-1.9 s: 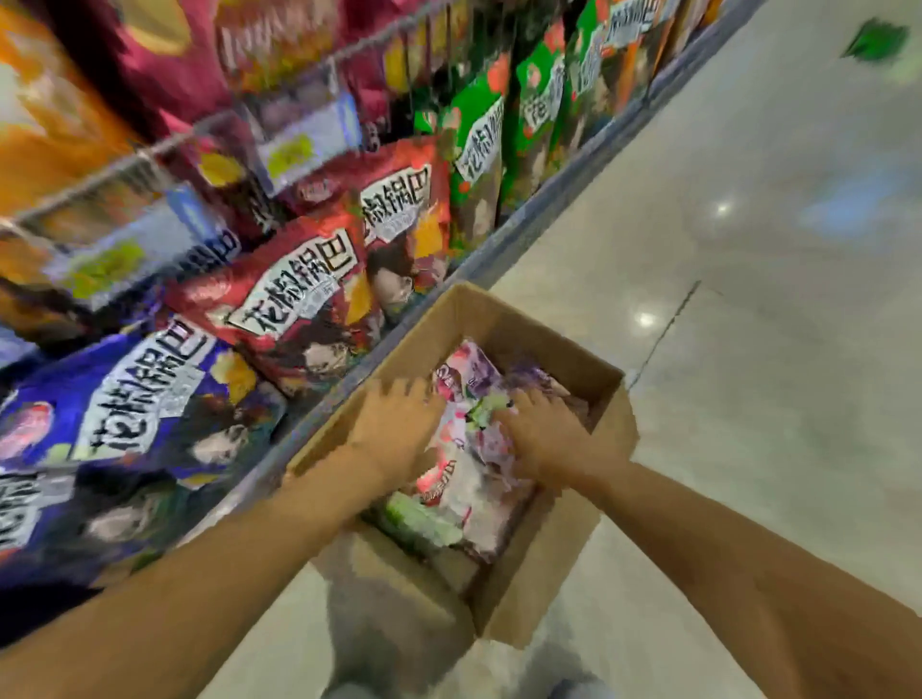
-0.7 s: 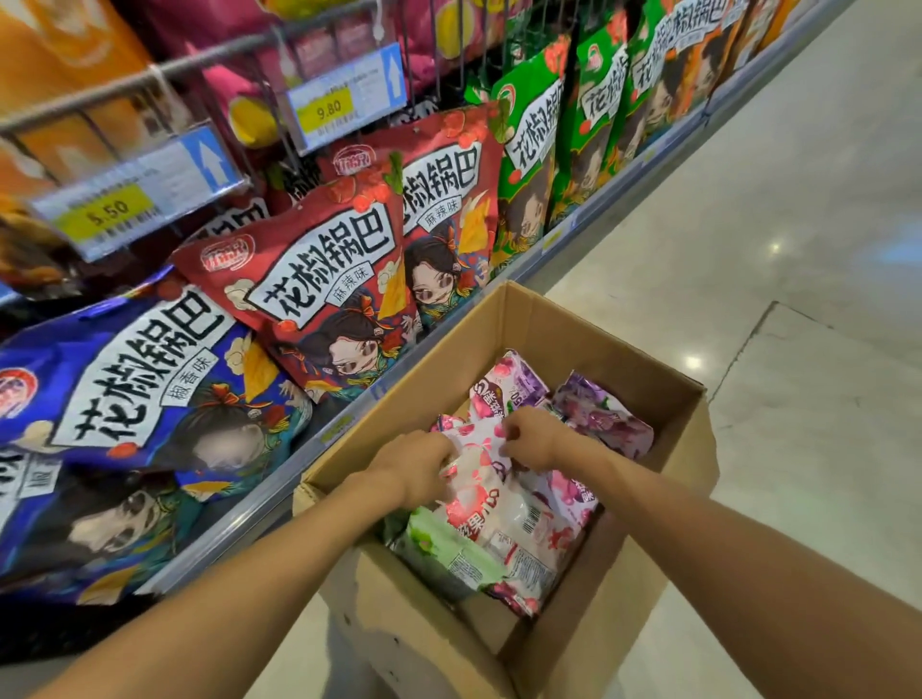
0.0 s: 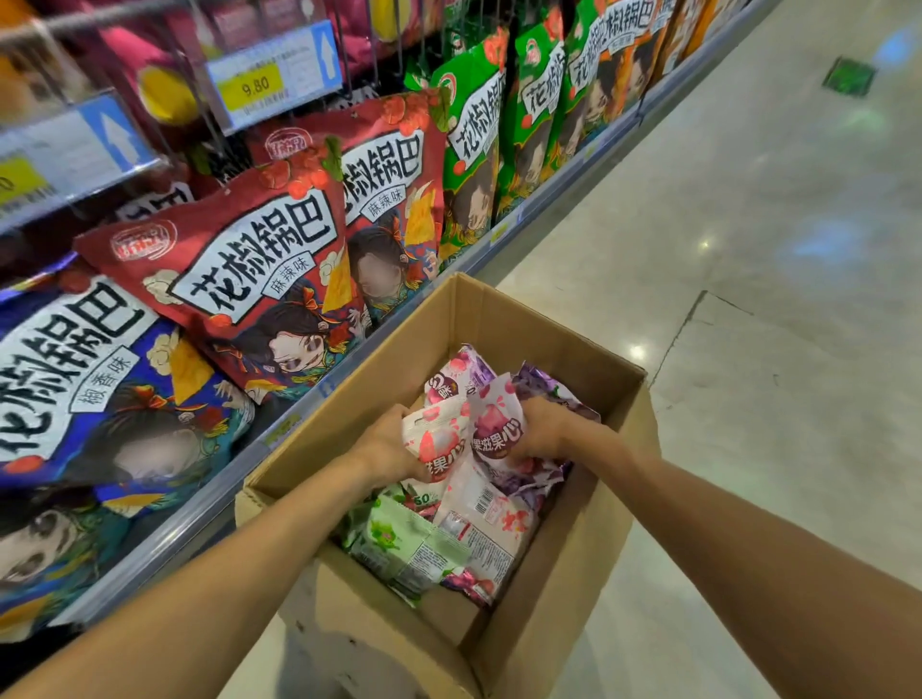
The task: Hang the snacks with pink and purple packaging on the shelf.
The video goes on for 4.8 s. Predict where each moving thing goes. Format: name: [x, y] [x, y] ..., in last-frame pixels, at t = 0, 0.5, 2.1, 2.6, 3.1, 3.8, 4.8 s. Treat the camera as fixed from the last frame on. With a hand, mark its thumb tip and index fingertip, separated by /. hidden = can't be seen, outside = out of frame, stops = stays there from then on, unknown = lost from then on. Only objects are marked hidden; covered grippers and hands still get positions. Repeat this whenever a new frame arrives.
pink lychee gummy packet: [436, 437] [440, 354] hidden hidden hidden hidden hidden
purple grape gummy packet: [498, 425] [555, 339] hidden hidden hidden hidden hidden
left hand: [432, 484]/[419, 427] [442, 355]/[441, 340] unknown
right hand: [506, 463]/[505, 433] [541, 405]/[537, 381] unknown

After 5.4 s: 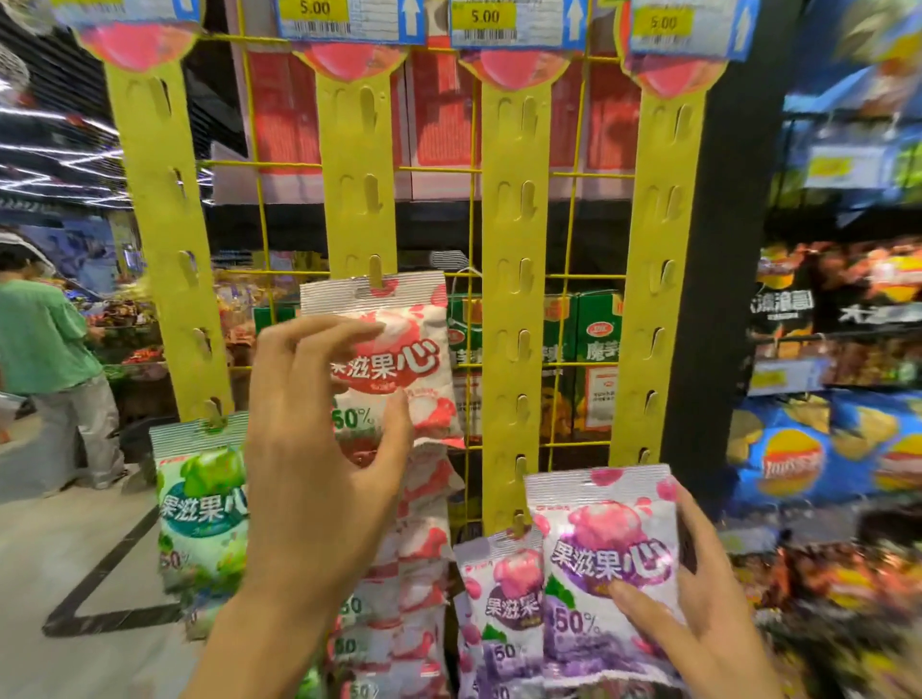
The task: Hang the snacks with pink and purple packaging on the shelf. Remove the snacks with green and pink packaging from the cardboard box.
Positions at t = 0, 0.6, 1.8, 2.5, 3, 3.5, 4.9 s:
purple grape gummy packet: hidden [532, 564] [512, 545] [522, 547] [522, 547] [522, 547] hidden

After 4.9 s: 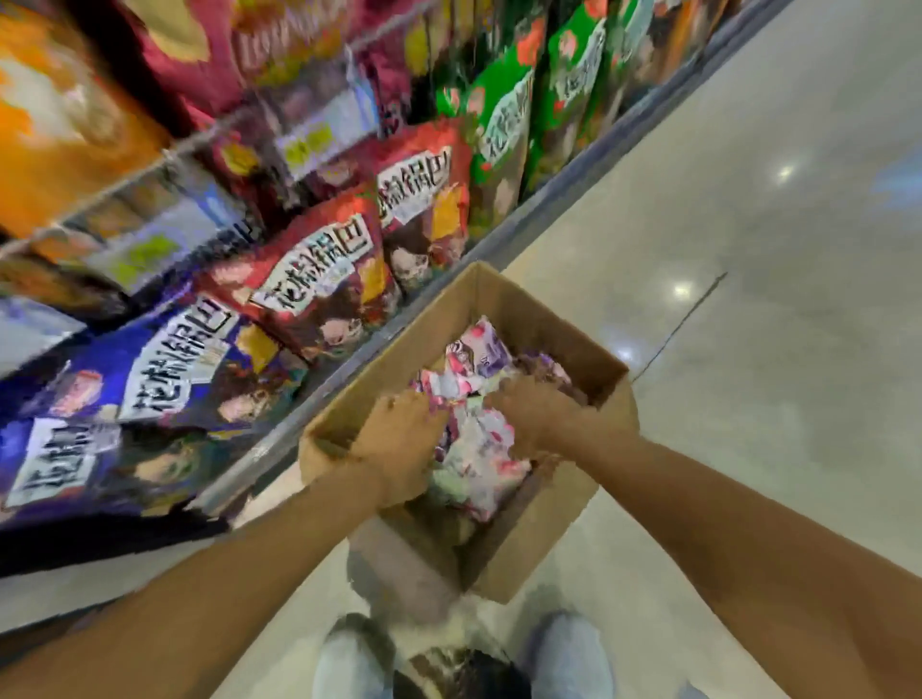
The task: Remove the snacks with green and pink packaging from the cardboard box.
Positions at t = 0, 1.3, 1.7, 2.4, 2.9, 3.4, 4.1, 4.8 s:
green gummy packet: [448, 486] [426, 405] [437, 421] [453, 467] [452, 468] [454, 471] [454, 468] [344, 392]
pink lychee gummy packet: [486, 464] [494, 374] [505, 407] [505, 429] [503, 433] [503, 420] [512, 415] [664, 343]
left hand: [433, 463]/[438, 415] [425, 379]/[409, 382] [426, 404]/[417, 407] [443, 483]/[439, 454] [442, 473]/[466, 405] [450, 470]/[471, 402] [435, 461]/[450, 424] [387, 390]/[374, 340]
right hand: [503, 445]/[485, 398] [513, 349]/[513, 348] [523, 392]/[522, 383] [536, 446]/[521, 418] [508, 431]/[524, 405] [508, 420]/[517, 369] [516, 415]/[509, 399] [698, 349]/[631, 305]

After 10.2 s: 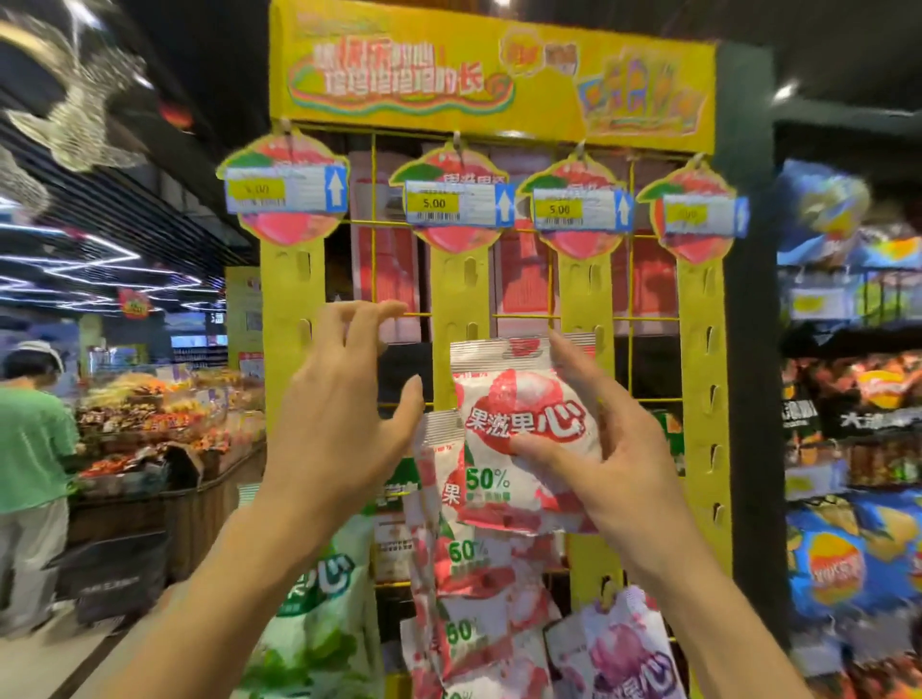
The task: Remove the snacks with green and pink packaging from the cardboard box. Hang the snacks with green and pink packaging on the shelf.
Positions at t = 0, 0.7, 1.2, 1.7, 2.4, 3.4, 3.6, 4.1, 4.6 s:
pink lychee gummy packet: [526, 432] [474, 386] [471, 403] [461, 425] [436, 393] hidden hidden hidden hidden
left hand: [425, 378]/[409, 308] [431, 303]/[426, 248] [439, 309]/[437, 260] [441, 329]/[436, 280] [588, 465]/[570, 381] outside outside outside outside
right hand: [510, 445]/[549, 334] [460, 386]/[484, 311] [454, 405]/[479, 328] [451, 430]/[476, 344] [622, 451]/[635, 362] outside outside outside outside

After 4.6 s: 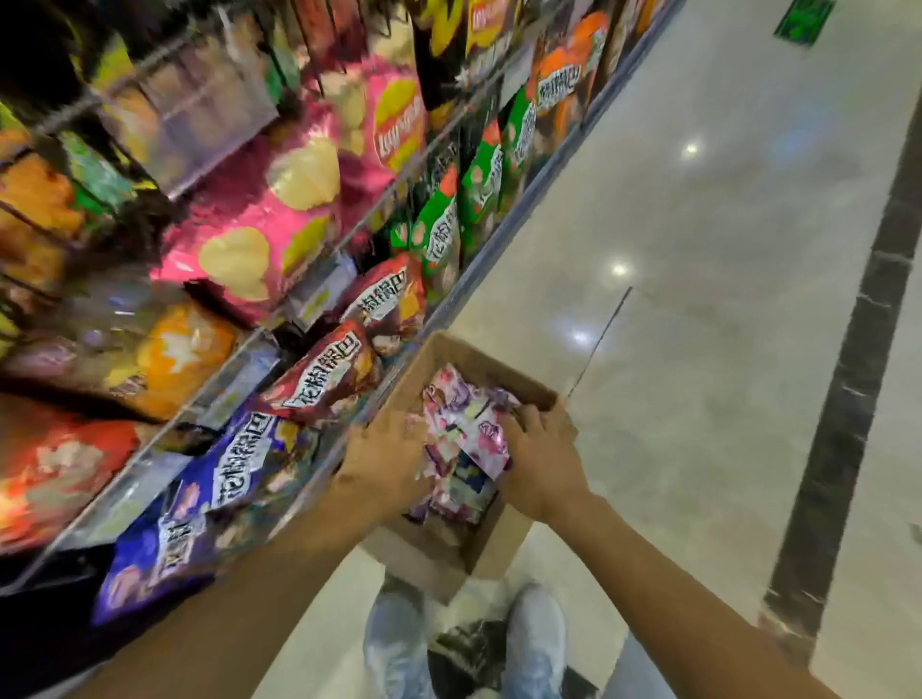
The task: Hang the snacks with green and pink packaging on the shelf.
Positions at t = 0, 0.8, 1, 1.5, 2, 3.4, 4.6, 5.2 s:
purple grape gummy packet: [445, 391] [445, 391] [454, 394] [456, 416] [455, 416] [454, 420] [280, 536] hidden
purple grape gummy packet: [500, 402] [500, 402] [489, 404] [498, 405] [492, 413] [481, 418] [628, 439] hidden
left hand: [435, 475]/[422, 417] [446, 424]/[441, 394] [447, 433]/[441, 388] [423, 423]/[452, 402] [442, 409]/[445, 409] [460, 394]/[464, 391] [292, 553]/[278, 447] unknown
right hand: [491, 470]/[497, 410] [495, 411]/[497, 385] [496, 412]/[497, 402] [499, 400]/[502, 398] [495, 423]/[492, 389] [478, 394]/[488, 392] [660, 536]/[593, 332] unknown

